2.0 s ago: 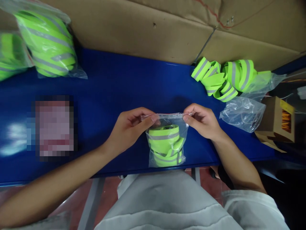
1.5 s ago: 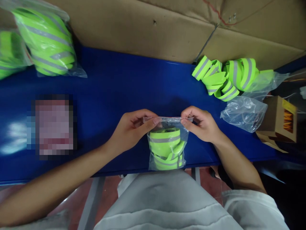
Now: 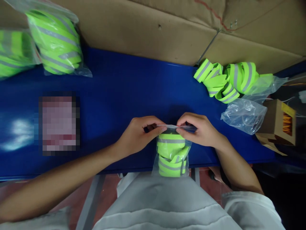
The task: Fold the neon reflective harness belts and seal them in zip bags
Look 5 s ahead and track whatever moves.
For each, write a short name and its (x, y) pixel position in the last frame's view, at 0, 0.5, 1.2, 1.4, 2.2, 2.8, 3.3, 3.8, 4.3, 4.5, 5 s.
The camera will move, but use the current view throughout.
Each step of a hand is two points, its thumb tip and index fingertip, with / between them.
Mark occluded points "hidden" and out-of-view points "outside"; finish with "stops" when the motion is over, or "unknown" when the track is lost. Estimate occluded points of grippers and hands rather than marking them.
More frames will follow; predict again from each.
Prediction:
zip bag with folded neon harness: (173, 151) (174, 156) (170, 147) (169, 148) (164, 151) (163, 155) (164, 155) (168, 147) (171, 144) (172, 140) (119, 72)
left hand: (168, 127)/(167, 128) (169, 133)/(172, 133) (163, 122)/(167, 122) (166, 125)/(165, 123) (167, 130)/(168, 132) (168, 133)/(168, 135) (167, 133)/(168, 135) (162, 123)/(167, 124) (166, 143)/(171, 115) (168, 156)/(176, 121) (121, 90)/(109, 61)
right hand: (178, 130)/(179, 129) (176, 133)/(175, 134) (181, 126)/(180, 124) (182, 126)/(181, 126) (180, 134)/(179, 135) (173, 135)/(172, 135) (171, 135)/(171, 134) (179, 127)/(177, 124) (187, 125)/(184, 122) (189, 124)/(186, 121) (203, 98)/(208, 85)

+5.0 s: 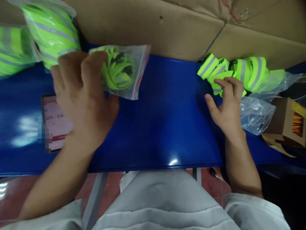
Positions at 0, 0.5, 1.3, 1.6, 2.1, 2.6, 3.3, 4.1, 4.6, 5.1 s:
zip bag with folded neon harness: (119, 70) (108, 65) (103, 63) stops
neon harness belt with black buckle: (216, 73) (219, 74) (168, 119) (175, 113) (173, 117) (174, 109) (172, 111) (169, 123) (175, 125) (186, 118)
left hand: (121, 89)/(108, 59) (139, 98)/(134, 78) (164, 130)/(169, 111) (157, 120)/(162, 103) (154, 115)/(157, 107) (167, 128)/(167, 115) (150, 112)/(157, 104) (156, 110)/(153, 117) (163, 129)/(159, 113) (152, 127)/(148, 115)
right hand: (207, 96)/(213, 82) (204, 88)/(220, 69) (174, 135)/(173, 125) (186, 127)/(187, 135) (182, 128)/(181, 122) (174, 126)/(175, 110) (203, 104)/(198, 100) (178, 133)/(183, 100) (184, 124)/(193, 110) (239, 92)/(230, 87)

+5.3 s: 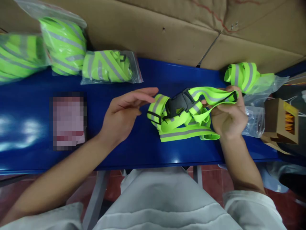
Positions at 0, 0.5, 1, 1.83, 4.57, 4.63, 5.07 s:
neon harness belt with black buckle: (188, 115) (183, 125) (181, 128) (180, 136) hidden hidden hidden
left hand: (149, 110)/(152, 103) (164, 120)/(163, 107) (163, 122)/(161, 115) (165, 126)/(163, 118) unknown
right hand: (219, 105)/(227, 92) (203, 119)/(208, 108) (200, 129)/(203, 106) (181, 134)/(185, 119) unknown

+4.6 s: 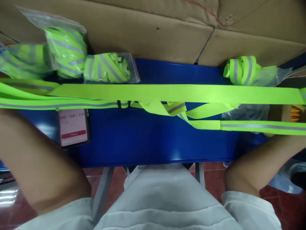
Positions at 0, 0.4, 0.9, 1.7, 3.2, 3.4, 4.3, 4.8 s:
neon harness belt with black buckle: hidden hidden hidden (175, 124) hidden hidden (173, 107) (173, 109)

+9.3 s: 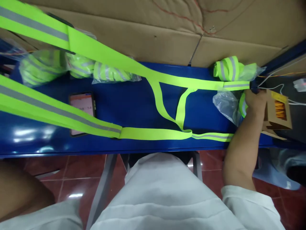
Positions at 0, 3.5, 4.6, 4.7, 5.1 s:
neon harness belt with black buckle: hidden (174, 124) (168, 119) (168, 119) (169, 122)

